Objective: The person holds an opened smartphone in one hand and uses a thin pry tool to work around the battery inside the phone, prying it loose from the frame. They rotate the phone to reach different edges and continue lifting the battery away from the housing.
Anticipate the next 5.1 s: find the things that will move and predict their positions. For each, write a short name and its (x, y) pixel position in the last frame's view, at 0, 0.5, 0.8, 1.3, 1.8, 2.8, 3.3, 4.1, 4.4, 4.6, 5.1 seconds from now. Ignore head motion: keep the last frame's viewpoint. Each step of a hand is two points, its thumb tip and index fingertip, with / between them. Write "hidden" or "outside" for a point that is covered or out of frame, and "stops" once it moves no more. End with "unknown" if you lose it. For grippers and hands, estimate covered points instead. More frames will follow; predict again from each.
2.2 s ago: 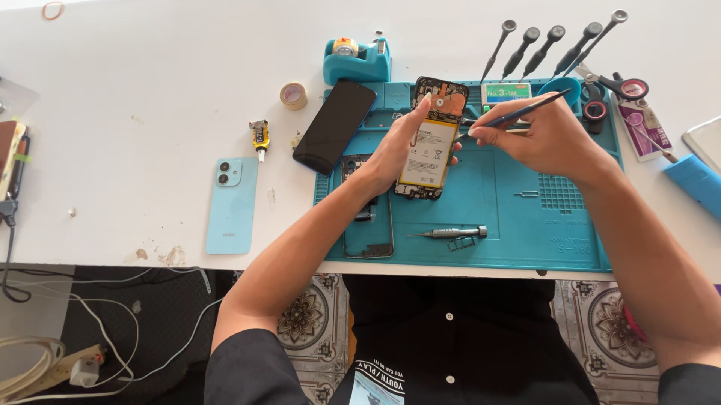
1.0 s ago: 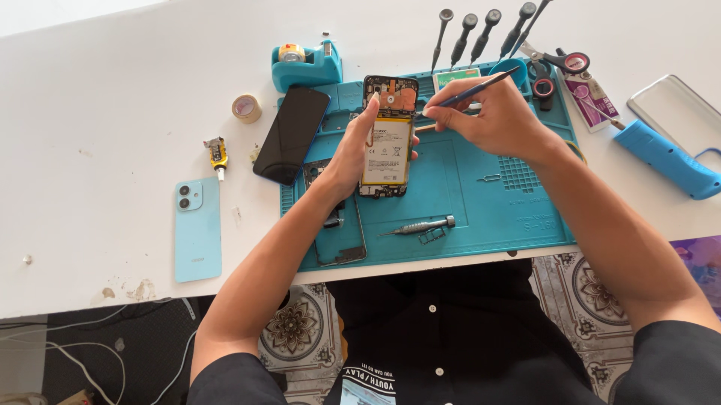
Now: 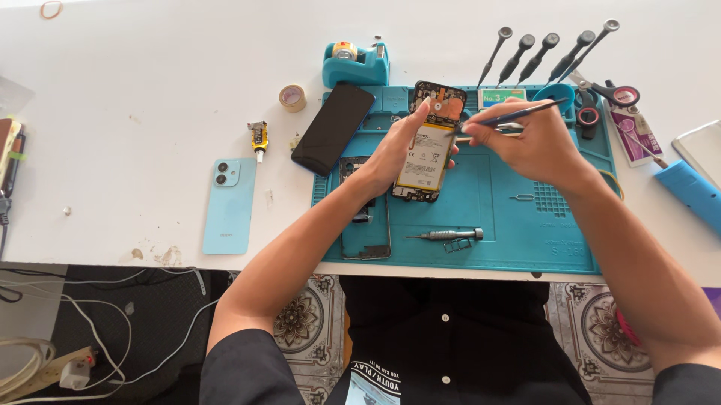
thin blue pry tool: (507, 117) (513, 110) (513, 108) (513, 110) (519, 116) (522, 120) (523, 121) (518, 125) stops
left hand: (424, 109)/(452, 130) (423, 107)/(454, 130) (419, 105)/(451, 126) (420, 106)/(452, 128) (416, 113)/(454, 137) stops
right hand: (470, 130)/(468, 127) (474, 128)/(477, 130) (474, 122)/(476, 122) (472, 127)/(472, 124) (477, 129)/(477, 128) (481, 137)/(482, 137) stops

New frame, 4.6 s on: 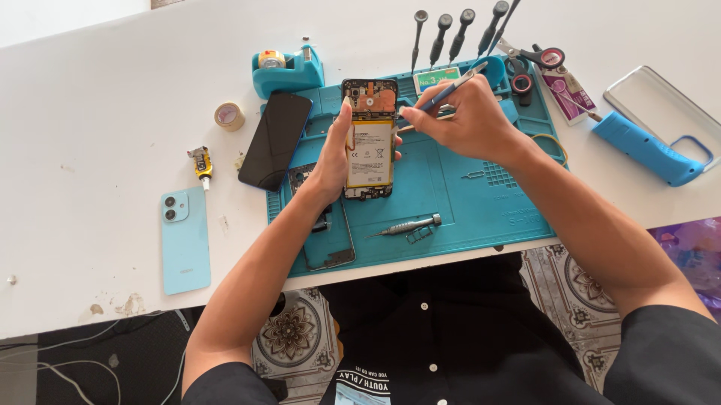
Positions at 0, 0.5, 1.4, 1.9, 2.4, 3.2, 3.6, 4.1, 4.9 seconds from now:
thin blue pry tool: (442, 94) (440, 94) (439, 90) (439, 91) (435, 92) (427, 101) (426, 98) (428, 93) (422, 98)
right hand: (407, 111)/(415, 115) (405, 109)/(411, 113) (403, 107)/(409, 112) (406, 107)/(411, 111) (400, 116)/(405, 115) (397, 126)/(400, 122) (396, 123)/(401, 119) (395, 120)/(400, 119) (391, 125)/(396, 120)

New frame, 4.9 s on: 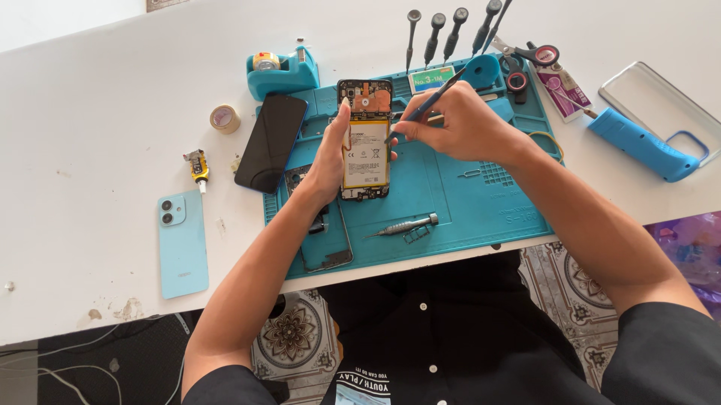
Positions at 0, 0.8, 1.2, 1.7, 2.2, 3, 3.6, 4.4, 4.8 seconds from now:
opened smartphone with exposed battery: (365, 139) (364, 138) (363, 138) (363, 139) (364, 137) (364, 135) (353, 124) (347, 118) (343, 133)
thin blue pry tool: (427, 105) (428, 100) (436, 86) (402, 102) (423, 79) (434, 86) (422, 95) stops
left hand: (342, 107)/(387, 122) (342, 107)/(386, 120) (337, 106)/(385, 118) (334, 108)/(389, 124) (328, 104)/(386, 114) (340, 104)/(383, 112) (310, 103)/(362, 92) (309, 100)/(352, 87) (310, 97)/(347, 88)
right hand: (396, 131)/(401, 126) (402, 126)/(406, 125) (413, 91)/(409, 105) (384, 133)/(419, 121) (413, 87)/(415, 106) (407, 93)/(408, 95) (398, 102)/(398, 105) (397, 106)/(394, 106) (396, 102)/(391, 107)

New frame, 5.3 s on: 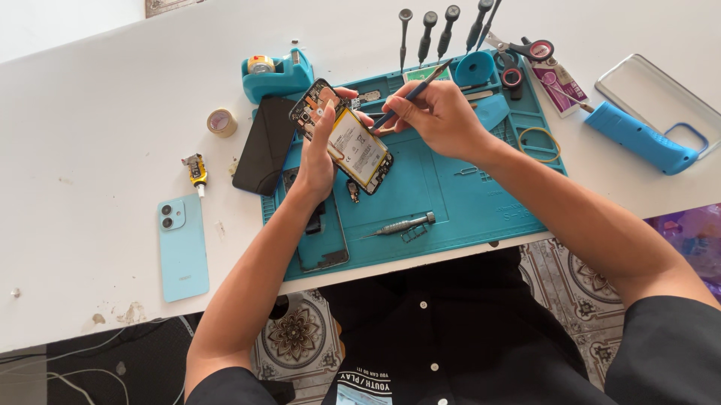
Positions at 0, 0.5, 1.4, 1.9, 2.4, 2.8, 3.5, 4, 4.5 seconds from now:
thin blue pry tool: (410, 96) (412, 91) (407, 92) (402, 107) (410, 99) (413, 96) (412, 95) (413, 95) (405, 117)
left hand: (328, 107)/(352, 97) (329, 107)/(353, 98) (328, 106)/(353, 97) (326, 106)/(348, 101) (332, 107)/(351, 99) (326, 108)/(346, 97) (316, 110)/(346, 95) (307, 109)/(346, 95) (323, 107)/(339, 95)
right hand: (390, 103)/(385, 110) (392, 95)/(391, 107) (389, 94)/(392, 109) (382, 118)/(383, 114) (390, 104)/(396, 121) (393, 97)/(396, 121) (396, 92)/(398, 120) (396, 91)/(396, 120) (382, 127)/(381, 122)

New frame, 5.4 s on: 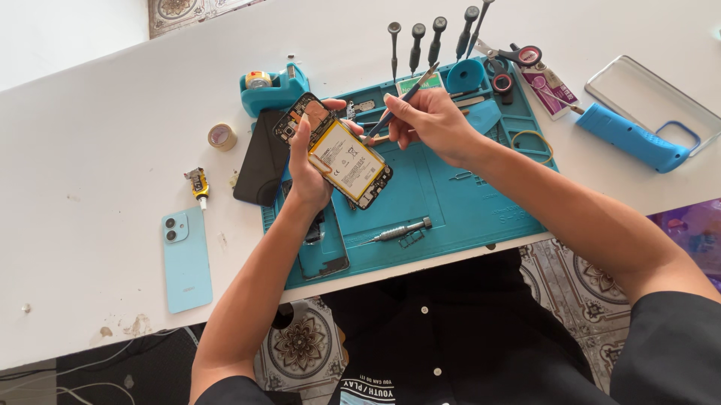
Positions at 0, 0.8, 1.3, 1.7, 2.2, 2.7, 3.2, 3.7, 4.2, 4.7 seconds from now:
opened smartphone with exposed battery: (335, 151) (330, 148) (332, 151) (333, 154) (331, 154) (331, 149) (319, 145) (323, 149) stops
thin blue pry tool: (402, 102) (399, 122) (404, 103) (399, 108) (393, 113) (402, 109) (385, 154) (403, 120) (404, 114) (401, 111)
left hand: (301, 122)/(341, 106) (297, 122)/(330, 106) (288, 124)/(334, 113) (275, 125)/(335, 109) (266, 126)/(334, 108) (273, 123)/(327, 104) (285, 127)/(319, 102) (293, 131)/(323, 110) (293, 132)/(327, 116) (265, 129)/(321, 115)
right hand: (387, 94)/(389, 126) (374, 128)/(378, 132) (387, 102)/(390, 131) (387, 98)/(386, 130) (385, 101)/(384, 134) (382, 114)/(387, 134) (367, 153)/(368, 141) (379, 126)/(374, 138) (382, 120)/(383, 143) (386, 112)/(386, 140)

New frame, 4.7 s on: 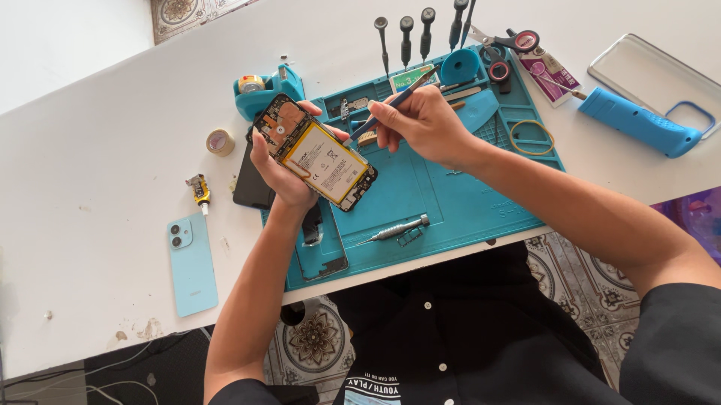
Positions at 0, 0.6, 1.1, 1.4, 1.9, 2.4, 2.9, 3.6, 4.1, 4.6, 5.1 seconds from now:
thin blue pry tool: (390, 106) (388, 111) (386, 114) (386, 114) (386, 111) (386, 111) (392, 108) (387, 134) (388, 112) (385, 114) (398, 100)
left hand: (252, 135)/(309, 115) (239, 151)/(299, 111) (245, 149)/(304, 115) (245, 146)/(306, 115) (250, 141)/(307, 114) (255, 138)/(311, 114) (263, 138)/(311, 114) (266, 137)/(309, 113) (259, 141)/(306, 116) (273, 139)/(310, 120) (277, 136)/(322, 118)
right hand: (374, 108)/(377, 137) (371, 114)/(372, 140) (372, 114)/(373, 143) (372, 114)/(372, 142) (373, 112)/(373, 141) (373, 112)/(373, 141) (375, 112)/(378, 137) (361, 143)/(363, 143) (373, 112)/(373, 142) (375, 113)/(378, 143) (380, 99)/(376, 121)

